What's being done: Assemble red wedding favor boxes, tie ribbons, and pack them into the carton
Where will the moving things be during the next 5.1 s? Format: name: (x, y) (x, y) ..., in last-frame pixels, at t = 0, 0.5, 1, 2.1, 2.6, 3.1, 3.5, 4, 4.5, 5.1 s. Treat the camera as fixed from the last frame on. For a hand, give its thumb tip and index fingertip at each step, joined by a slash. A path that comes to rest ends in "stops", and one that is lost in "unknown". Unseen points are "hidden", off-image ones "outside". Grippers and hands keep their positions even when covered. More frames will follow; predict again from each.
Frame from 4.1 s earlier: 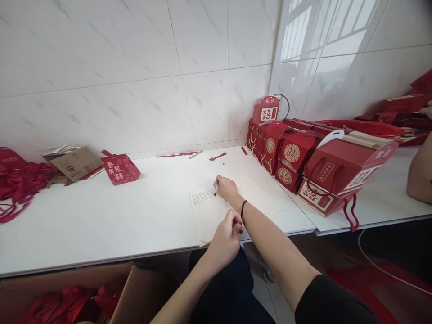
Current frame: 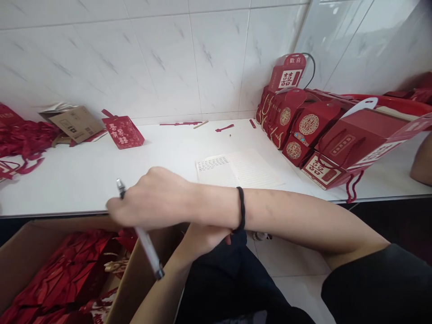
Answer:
clear pen with black tip: (140, 229) (157, 202) (162, 185) (227, 154) (224, 161) (223, 161) (221, 157) (232, 151) (236, 148) (232, 151)
red floral favor box with tab: (124, 131) (124, 131) (124, 131) (124, 131) (122, 133) (126, 133) (169, 134) (213, 147) stops
left hand: (235, 219)/(230, 233) (233, 225)/(224, 259) (229, 208)/(227, 206) (153, 152)/(144, 146) (143, 140)/(114, 140) (139, 138)/(110, 136) (178, 143)/(151, 130) (216, 164)/(194, 146) (208, 131)/(202, 133) (210, 137)/(215, 134)
right hand: (120, 208)/(136, 214) (150, 183)/(154, 187) (155, 169)/(163, 170) (220, 147)/(222, 156) (216, 154)/(220, 160) (215, 154)/(219, 159) (213, 148)/(217, 154) (223, 136)/(223, 137) (220, 135)/(223, 139) (219, 139)/(222, 138)

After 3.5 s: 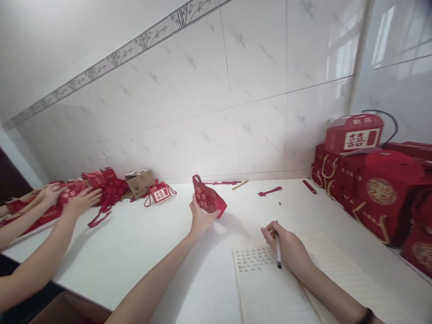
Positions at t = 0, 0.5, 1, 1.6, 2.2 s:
clear pen with black tip: (277, 245) (303, 253) (309, 250) (302, 256) (302, 253)
red floral favor box with tab: (209, 201) (270, 248) (275, 259) stops
left hand: (217, 210)/(194, 194) (272, 263)/(237, 224) (258, 213)/(249, 214) (261, 223)/(269, 221) (263, 227)/(271, 209)
right hand: (263, 228)/(270, 237) (281, 223)/(280, 222) (277, 222)/(281, 226) (276, 227)/(279, 225) (277, 226)/(280, 225)

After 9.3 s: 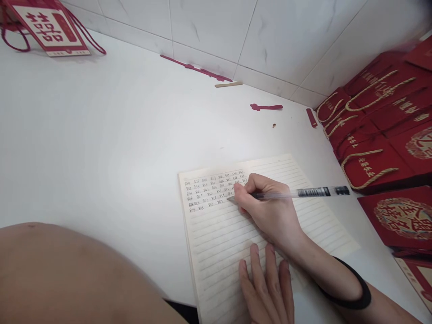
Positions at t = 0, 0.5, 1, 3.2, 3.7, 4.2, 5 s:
clear pen with black tip: (289, 193) (292, 192) (291, 193) hidden hidden (297, 165) (364, 157)
red favor box with ribbon bow and cord handles: (53, 27) (53, 27) (53, 27) (57, 27) (63, 24) (106, 40) (277, 117)
left hand: (272, 283)/(279, 263) (271, 282)/(279, 264) (266, 276)/(278, 262) (67, 38)/(16, 32) (85, 52)/(41, 30) (127, 77)/(93, 41) (222, 143)/(242, 121)

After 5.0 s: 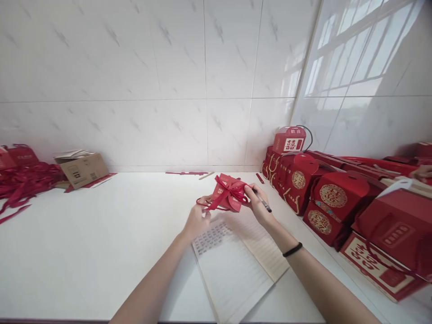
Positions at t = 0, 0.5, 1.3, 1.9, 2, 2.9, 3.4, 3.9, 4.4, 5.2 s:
clear pen with black tip: (261, 200) (261, 212) (257, 214) (257, 214) (257, 212) (259, 221) (260, 227) (248, 243) (229, 247) (228, 256)
red favor box with ribbon bow and cord handles: (228, 193) (229, 207) (225, 211) (225, 212) (224, 208) (223, 208) (223, 208) (221, 206) (223, 207) (225, 207)
left hand: (211, 212)/(217, 198) (195, 190)/(199, 194) (222, 208)/(222, 209) (221, 209)/(222, 211) (220, 208)/(221, 210) (219, 205)/(221, 207) (221, 207)/(222, 209) (218, 205)/(219, 205) (220, 205)/(221, 206) (221, 208)/(222, 210)
right hand: (245, 186)/(246, 194) (242, 196)/(247, 204) (236, 202)/(240, 209) (236, 202)/(242, 210) (235, 203)/(242, 212) (236, 220)/(245, 226) (241, 237)/(256, 236) (224, 235)/(235, 239) (226, 230)/(226, 232) (220, 244)/(219, 249)

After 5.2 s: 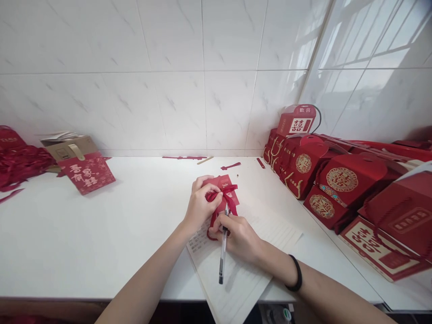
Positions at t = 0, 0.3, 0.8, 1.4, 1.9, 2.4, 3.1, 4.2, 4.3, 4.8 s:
clear pen with black tip: (224, 243) (224, 246) (219, 256) (264, 227) stops
red favor box with ribbon bow and cord handles: (222, 193) (222, 193) (221, 193) (221, 194) (221, 196) (222, 199) (224, 202) (224, 195) (223, 197) (226, 201)
left hand: (218, 194)/(220, 196) (219, 194)/(220, 197) (218, 191)/(219, 194) (219, 193)/(220, 196) (220, 197)/(221, 197) (220, 199)/(222, 198) (222, 202)/(224, 203) (221, 198)/(222, 199) (220, 197)/(221, 198) (225, 204)/(226, 204)
right hand: (217, 230)/(216, 234) (215, 232)/(215, 238) (209, 242)/(211, 246) (248, 190)/(245, 181) (237, 195)/(233, 196) (237, 194)/(230, 196) (234, 193)/(234, 198) (234, 198)/(232, 198) (232, 200)/(229, 195) (236, 195)/(242, 208)

